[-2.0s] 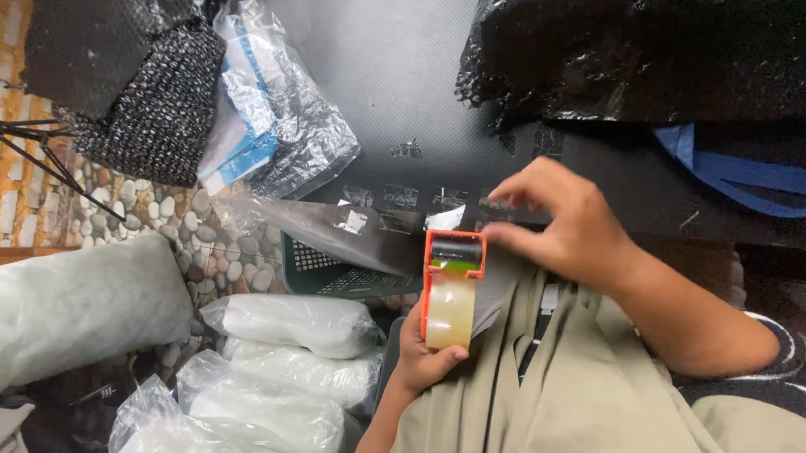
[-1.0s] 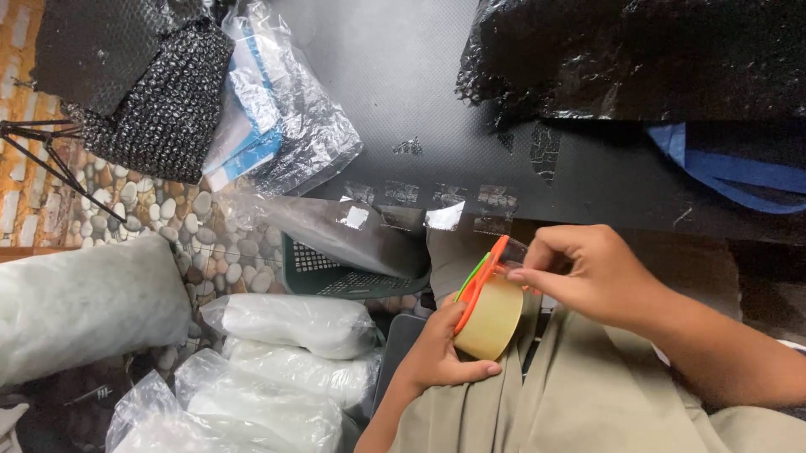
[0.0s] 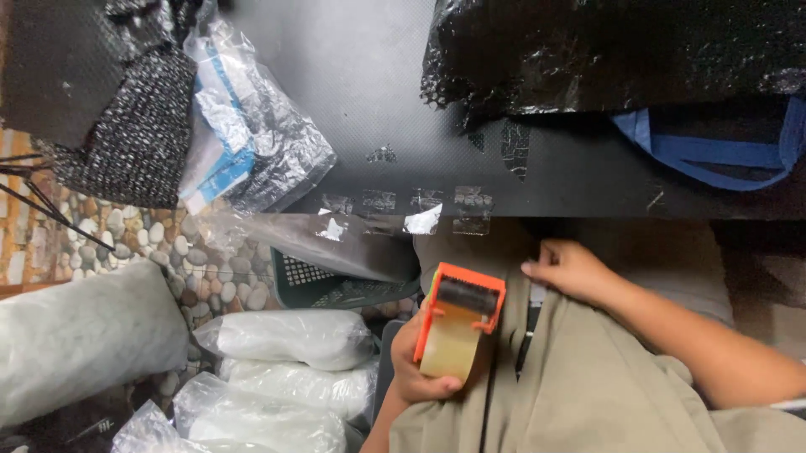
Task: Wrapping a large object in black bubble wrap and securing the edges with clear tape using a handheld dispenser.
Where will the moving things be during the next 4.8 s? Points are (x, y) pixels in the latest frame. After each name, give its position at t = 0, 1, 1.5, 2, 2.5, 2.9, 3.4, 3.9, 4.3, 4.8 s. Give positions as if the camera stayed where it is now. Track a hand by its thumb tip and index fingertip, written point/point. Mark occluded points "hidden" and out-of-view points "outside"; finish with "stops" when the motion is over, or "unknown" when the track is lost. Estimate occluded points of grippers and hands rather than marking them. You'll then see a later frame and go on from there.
orange tape dispenser with clear tape roll: (458, 322) (472, 311) (459, 295) (456, 292) (480, 316) (486, 329) (485, 327) (493, 321) (395, 275) (297, 64)
piece of clear tape: (529, 252) (524, 214) (526, 207) stops
piece of clear tape: hidden hidden hidden hidden hidden (535, 265) (540, 259) (588, 222) stops
left hand: (458, 382)/(444, 350) (467, 362)/(434, 347) (468, 350)/(456, 296) (487, 341)/(444, 331) (494, 383)/(444, 346) (467, 385)/(441, 355) (463, 366)/(475, 314) (471, 361)/(472, 335) (399, 340)/(364, 306) (336, 81)/(306, 90)
right hand: (524, 269)/(544, 272) (524, 209)/(540, 205) (493, 275)/(497, 230) (488, 265)/(494, 272) (512, 297)/(538, 306) (540, 251)/(570, 253) (530, 270)/(558, 275) (578, 217)/(603, 204) (631, 208)/(655, 192) (742, 189)/(752, 190)

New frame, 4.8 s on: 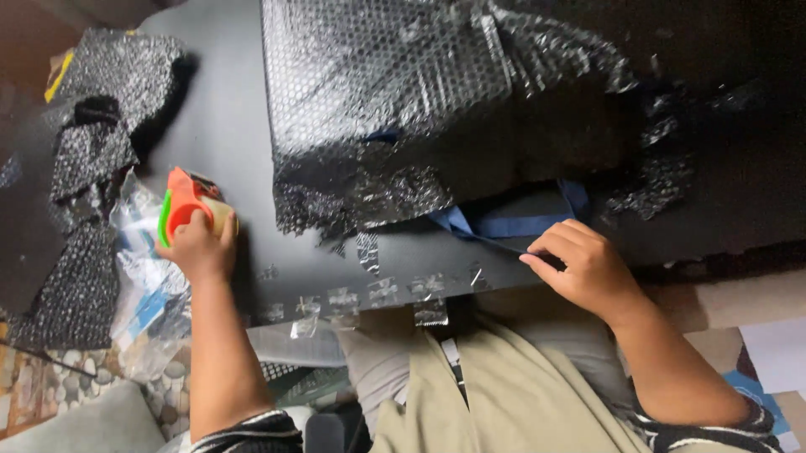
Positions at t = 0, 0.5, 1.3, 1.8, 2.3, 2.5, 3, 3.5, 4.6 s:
large black bubble-wrapped package: (485, 91) (485, 91) (517, 18) outside outside outside (546, 3) outside outside
blue fabric strap handle: (514, 225) (514, 225) (514, 225) (514, 225) (514, 225) (514, 225) (490, 226) hidden hidden
left hand: (233, 213)/(207, 226) (390, 207)/(370, 172) (484, 221)/(480, 181) (523, 72)/(542, 56) (487, 87)/(540, 33) (487, 94)/(541, 44) (488, 95)/(542, 49) (491, 100)/(544, 53) (485, 145)/(531, 127)
right hand: (526, 255)/(530, 256) (584, 168)/(574, 132) (525, 127)/(522, 137) (565, 178)/(578, 127) (550, 167)/(530, 141) (554, 252)/(512, 218) (555, 230)/(533, 222) (548, 106)/(549, 102) (525, 191)/(504, 144)

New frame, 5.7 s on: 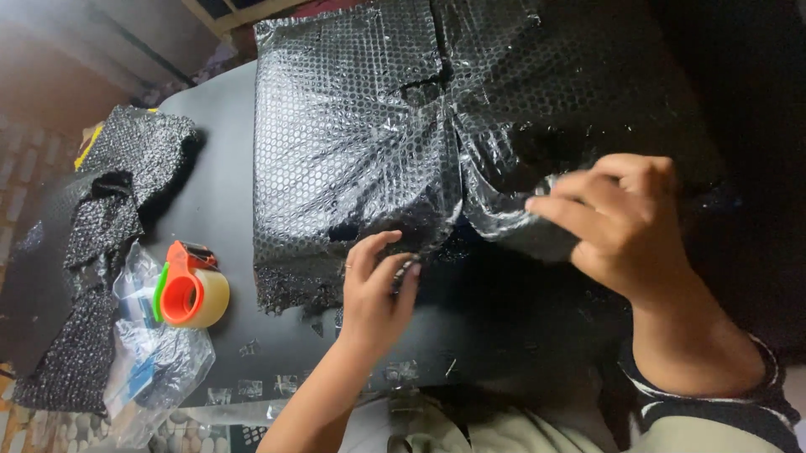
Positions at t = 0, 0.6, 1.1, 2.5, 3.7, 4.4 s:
large black bubble-wrapped package: (466, 138) (466, 135) (464, 128) (463, 127) (452, 140) (436, 139)
left hand: (412, 265)/(410, 258) (458, 252)/(463, 245) (467, 264)/(461, 225) (452, 229)/(452, 233) (480, 260)/(480, 256) (432, 228)/(434, 208)
right hand: (568, 191)/(528, 206) (489, 286)/(487, 270) (505, 249)/(495, 220) (483, 256)/(486, 227) (492, 195)/(492, 218) (465, 242)/(454, 213)

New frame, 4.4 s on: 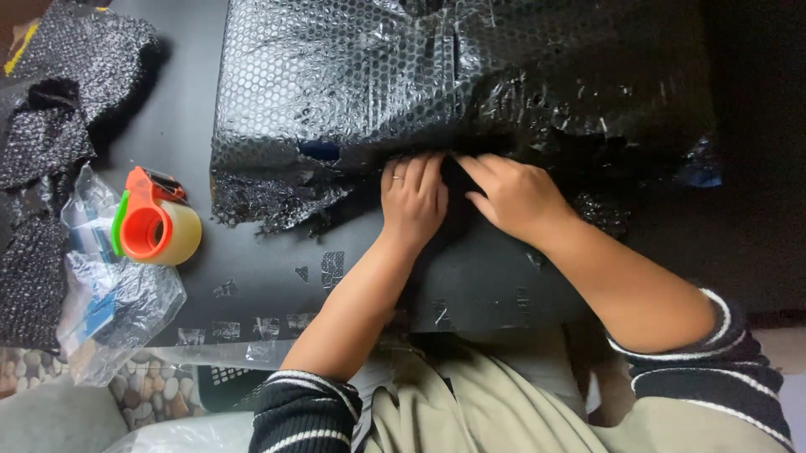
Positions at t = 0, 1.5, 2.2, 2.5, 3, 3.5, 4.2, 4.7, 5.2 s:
large black bubble-wrapped package: (453, 73) (387, 109) (453, 99) (461, 91) (460, 58) (463, 57) (462, 59) (472, 65) (473, 57)
piece of clear tape: (190, 342) (200, 347) (147, 350) (408, 219) (441, 147) hidden hidden hidden hidden
left hand: (438, 175)/(442, 153) (183, 360)/(188, 363) (141, 354)/(117, 358) (403, 219)/(395, 219) (442, 144)/(447, 156) (444, 147)/(437, 95) (256, 150)/(240, 158) (287, 250)/(273, 231) (326, 267)/(313, 242)
right hand: (469, 194)/(461, 161) (481, 179)/(461, 148) (479, 183)/(454, 154) (471, 184)/(457, 158) (471, 185)/(456, 160) (470, 186)/(447, 153) (455, 203)/(431, 165) (403, 189)/(387, 173) (397, 247)/(357, 220)

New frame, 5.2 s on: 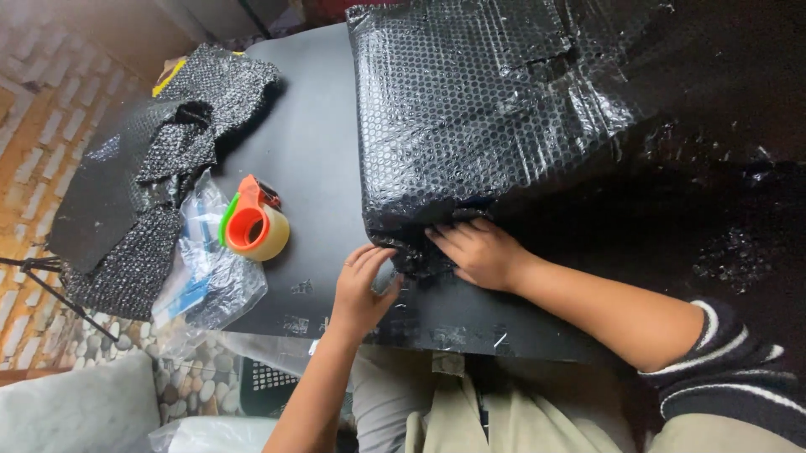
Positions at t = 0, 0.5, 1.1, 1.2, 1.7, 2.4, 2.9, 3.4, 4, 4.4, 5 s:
large black bubble-wrapped package: (554, 107) (539, 97) (522, 98) (520, 95) (525, 98) (525, 99) (516, 104) (514, 104) (534, 86) stops
piece of clear tape: (295, 330) (295, 330) (295, 330) (295, 330) (295, 330) (295, 330) (295, 330) (295, 330) (295, 330) (295, 336) (273, 333)
left hand: (398, 275)/(393, 249) (404, 244)/(415, 227) (408, 231)/(410, 231) (413, 227)/(412, 227) (418, 202)/(410, 200) (417, 207)/(405, 196) (415, 202)/(403, 173) (404, 181)/(389, 171) (265, 347)/(258, 346) (293, 345)/(298, 346) (265, 338)/(263, 338)
right hand: (460, 269)/(430, 237) (456, 238)/(448, 241) (443, 206)/(442, 211) (446, 204)/(442, 208) (467, 291)/(464, 279) (470, 196)/(481, 201) (480, 188)/(493, 188) (445, 209)/(436, 169) (451, 183)/(441, 171) (449, 181)/(441, 171) (452, 188)/(441, 170)

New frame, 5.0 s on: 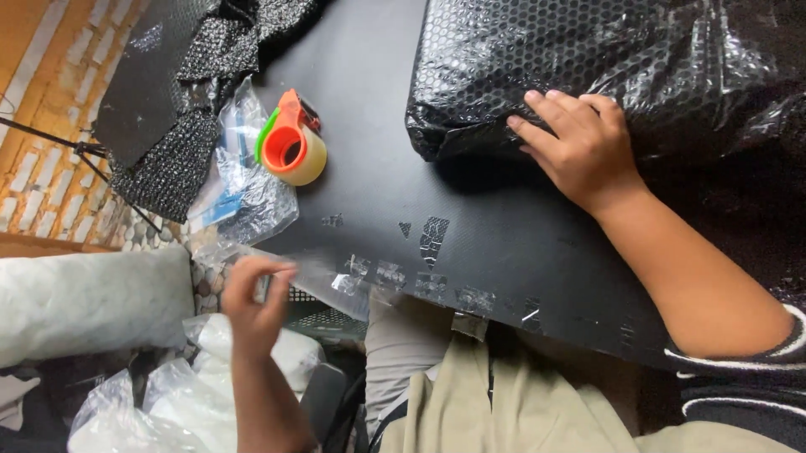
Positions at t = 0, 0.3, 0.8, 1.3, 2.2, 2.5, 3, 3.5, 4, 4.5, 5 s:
large black bubble-wrapped package: (611, 73) (611, 73) (611, 73) (611, 73) (611, 73) (611, 73) (611, 73) (688, 45) (648, 68) (664, 80) (654, 89)
piece of clear tape: (302, 267) (488, 194) (501, 126) hidden hidden hidden hidden hidden hidden hidden hidden
left hand: (294, 270)/(292, 269) (482, 186)/(463, 183) (503, 138)/(493, 119) (505, 140)/(492, 113) (513, 133)/(503, 65) (494, 118)/(495, 105) (526, 152)/(526, 91) (460, 141)/(470, 89) (519, 213)/(541, 170) (636, 240)/(699, 250) (639, 290)/(686, 265)
right hand: (520, 143)/(514, 119) (521, 142)/(513, 116) (527, 135)/(516, 113) (525, 135)/(512, 131) (531, 123)/(521, 99) (533, 128)/(516, 114) (551, 137)/(565, 84) outside (752, 302)/outside (770, 337)/outside (735, 329)/(746, 298)

